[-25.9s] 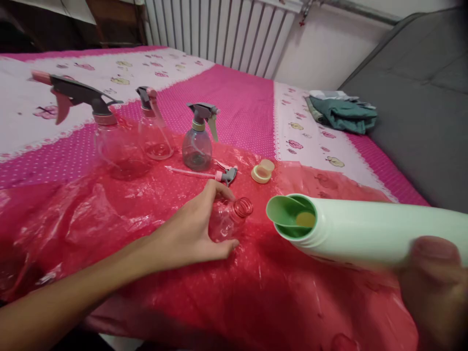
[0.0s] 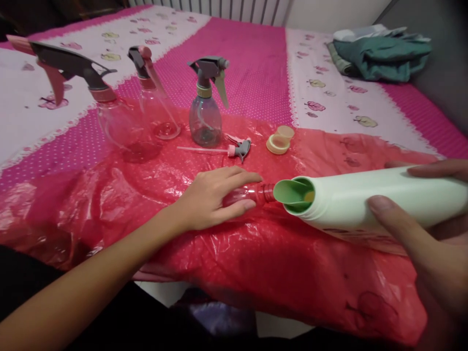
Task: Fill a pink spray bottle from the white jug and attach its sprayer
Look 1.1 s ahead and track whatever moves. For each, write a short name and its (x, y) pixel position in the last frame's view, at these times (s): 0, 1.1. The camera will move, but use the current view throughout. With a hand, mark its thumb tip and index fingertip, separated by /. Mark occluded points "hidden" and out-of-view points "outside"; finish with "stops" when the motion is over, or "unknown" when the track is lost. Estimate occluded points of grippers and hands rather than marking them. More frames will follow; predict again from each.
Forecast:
small clear pink bottle: (240, 198) (231, 190)
left hand: (256, 202)/(262, 184) (236, 189)/(249, 173)

